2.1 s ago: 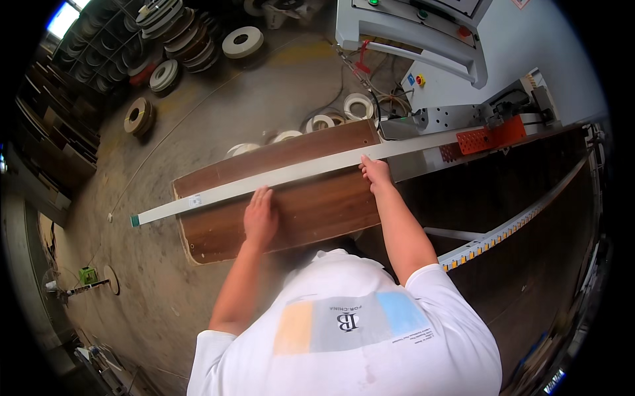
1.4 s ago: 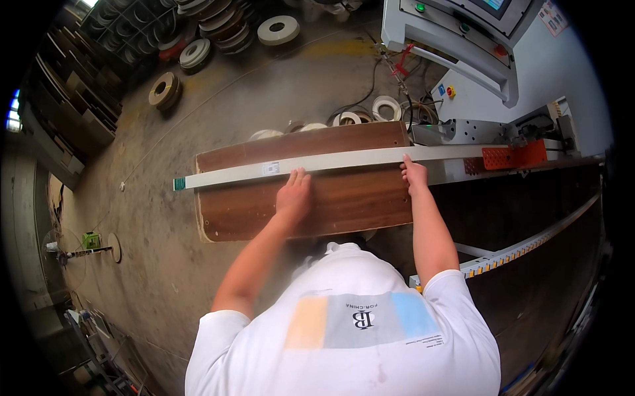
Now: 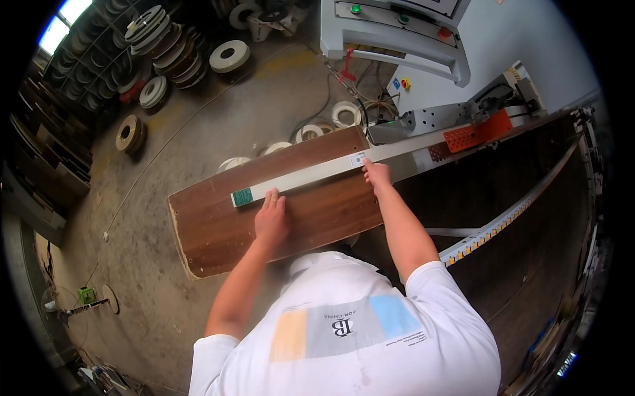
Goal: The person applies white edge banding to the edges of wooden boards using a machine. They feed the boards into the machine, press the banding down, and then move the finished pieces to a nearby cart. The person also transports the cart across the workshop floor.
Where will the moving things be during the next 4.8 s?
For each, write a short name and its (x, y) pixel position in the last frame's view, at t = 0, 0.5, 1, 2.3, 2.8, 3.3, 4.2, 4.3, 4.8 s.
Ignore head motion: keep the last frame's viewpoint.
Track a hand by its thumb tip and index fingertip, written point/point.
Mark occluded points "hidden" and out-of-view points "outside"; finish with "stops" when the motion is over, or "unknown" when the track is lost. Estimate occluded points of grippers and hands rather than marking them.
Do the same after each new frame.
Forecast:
long white board with dark green end label: (342, 164) (363, 160) (383, 154) (433, 138) hidden hidden hidden hidden hidden
long white board with PE print: hidden hidden hidden hidden (390, 391) (390, 391) (390, 386) (389, 378) (391, 380)
long white board with rough edge: hidden hidden hidden hidden (387, 393) (387, 393) (388, 387) (388, 379) (390, 381)
left hand: (285, 215)/(282, 196) (319, 226)/(319, 221) (319, 221)/(319, 219) (312, 216)/(311, 216) (326, 239)/(329, 237) (384, 370)/(398, 373) (369, 346)/(379, 341) (375, 348)/(389, 342) (375, 353)/(384, 349)
right hand: (363, 158)/(363, 169) (346, 165)/(345, 177) (385, 153)/(384, 164) (414, 160)/(409, 174) (382, 320)/(377, 329) (397, 362)/(398, 349) (308, 351)/(297, 345) stops

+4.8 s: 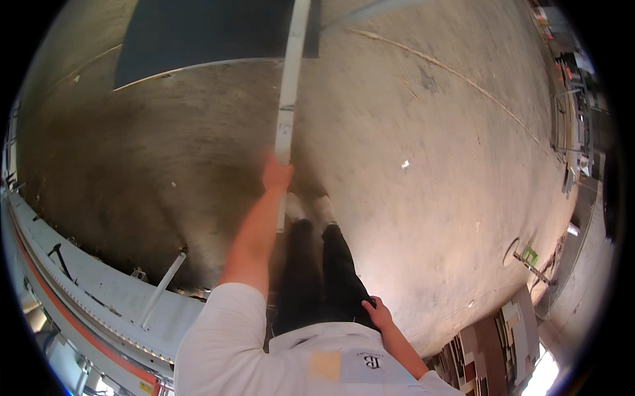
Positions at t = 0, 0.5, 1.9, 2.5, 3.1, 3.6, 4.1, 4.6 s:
long white board with PE print: (294, 54) (263, 96) (293, 350) (286, 362) (265, 373) (269, 373) (271, 380) (273, 380)
long white board with rough edge: (296, 58) (265, 104) (301, 388) outside outside (266, 391) outside outside
left hand: (291, 164)/(274, 155) (259, 297)/(239, 278) outside outside outside (311, 395)/outside (309, 395)/outside (318, 395)/outside
right hand: (363, 303)/(373, 297) (351, 229)/(355, 222) (230, 363)/(227, 341) outside (229, 386)/(233, 382) outside/(264, 395) (229, 391)/(220, 390) (231, 394)/(227, 394)

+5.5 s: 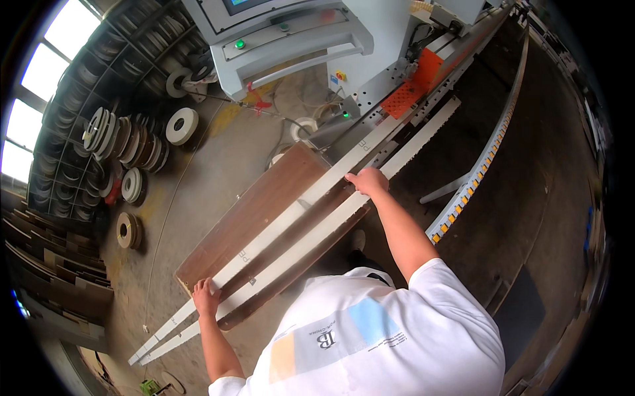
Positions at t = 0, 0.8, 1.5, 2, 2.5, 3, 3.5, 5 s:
long white board with PE print: (290, 215) (278, 213) (288, 198) (294, 192) (289, 195) (274, 210) (270, 213) (259, 222)
left hand: (220, 292)/(209, 278) (228, 276)/(216, 265) (233, 264)/(221, 251) (260, 233)/(249, 221) (285, 216)/(275, 201) (235, 276)/(225, 265) (267, 252)/(257, 240) (270, 248)/(262, 236)
right hand: (347, 177)/(361, 189) (331, 167)/(336, 181) (335, 154)/(340, 163) (363, 128)/(368, 139) (316, 174)/(321, 184) (334, 156)/(338, 166) (317, 171)/(323, 181) (280, 206)/(287, 214)

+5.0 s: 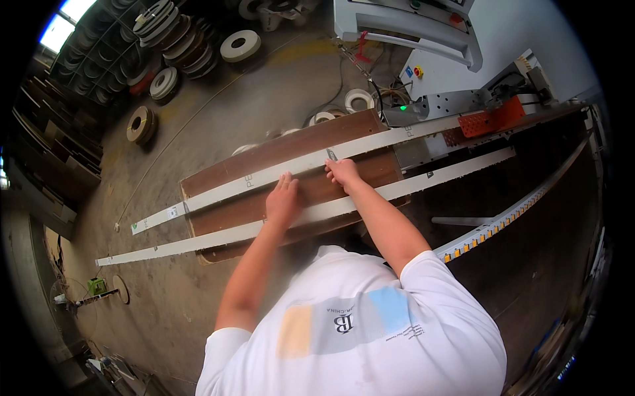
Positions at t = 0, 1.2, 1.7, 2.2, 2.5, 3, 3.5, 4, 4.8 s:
long white board with PE print: (298, 165) (301, 166) (317, 161) (348, 150) (361, 146) (381, 141) (402, 138) (424, 130) hidden
long white board with rough edge: (313, 214) (313, 214) (313, 214) (313, 214) (313, 214) (313, 214) (313, 214) (313, 214) (326, 207)
left hand: (297, 196)/(294, 180) (299, 194)/(297, 181) (247, 211)/(240, 194) (277, 201)/(273, 187) (297, 198)/(298, 182) (303, 210)/(294, 193) (309, 228)/(295, 194) (305, 229)/(293, 194) (305, 225)/(298, 195)
right hand: (325, 159)/(328, 170) (333, 158)/(336, 169) (354, 149)/(355, 160) (385, 141)/(385, 152) (357, 149)/(356, 159) (335, 158)/(334, 169) (360, 149)/(360, 161) (398, 140)/(399, 150) (423, 154)/(421, 164)

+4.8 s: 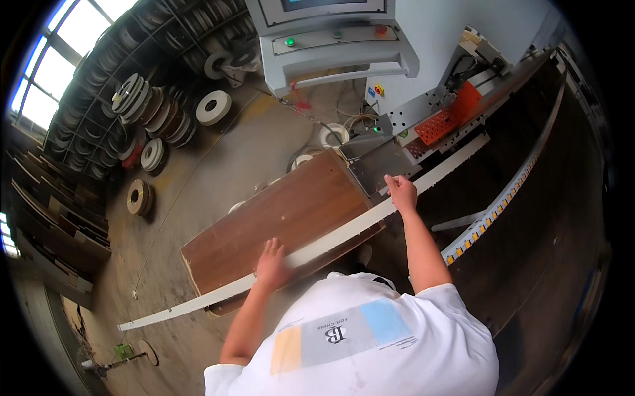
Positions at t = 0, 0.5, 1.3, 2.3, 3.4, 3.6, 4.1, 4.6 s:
long white board with rough edge: (322, 246) (328, 235) (309, 235) (312, 238) (291, 251) (293, 249) (294, 246) (310, 237)
metal air blow gun with hose: (290, 105) (290, 105) (290, 105) (270, 109) (170, 283) (140, 318) (124, 320) (283, 227)
left hand: (293, 270)/(281, 245) (312, 260)/(306, 243) (252, 281)/(246, 264) (265, 112)/(262, 111) (174, 290)/(162, 281) (143, 327)/(132, 320) (128, 326)/(121, 324) (274, 233)/(271, 228)
right hand: (388, 176)/(390, 185) (424, 209)/(422, 213) (390, 192)/(391, 206) (384, 194)/(385, 209) (392, 189)/(394, 202) (396, 187)/(398, 199) (401, 189)/(402, 199) (390, 193)/(398, 200)

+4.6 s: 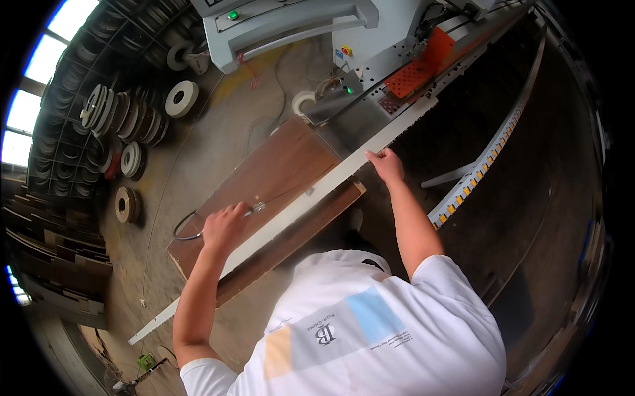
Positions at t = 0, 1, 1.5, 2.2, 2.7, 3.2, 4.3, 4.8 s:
long white board with rough edge: (293, 212) (296, 208) (284, 199) (269, 186) (276, 179) (268, 183) (254, 198) (256, 194)
metal air blow gun with hose: (251, 210) (234, 83) (254, 85) stops
left hand: (246, 217)/(243, 212) (239, 81)/(239, 83) (273, 212)/(261, 195) (241, 227)/(231, 212) (247, 218)/(241, 203) (280, 185)/(273, 169) (246, 236)/(240, 225) (277, 211)/(270, 197)
right hand: (367, 154)/(377, 160) (357, 155)/(360, 168) (347, 139)/(353, 153) (343, 122)/(346, 134) (351, 115)/(356, 125) (354, 110)/(360, 123) (342, 121)/(346, 133) (295, 164)/(300, 173)

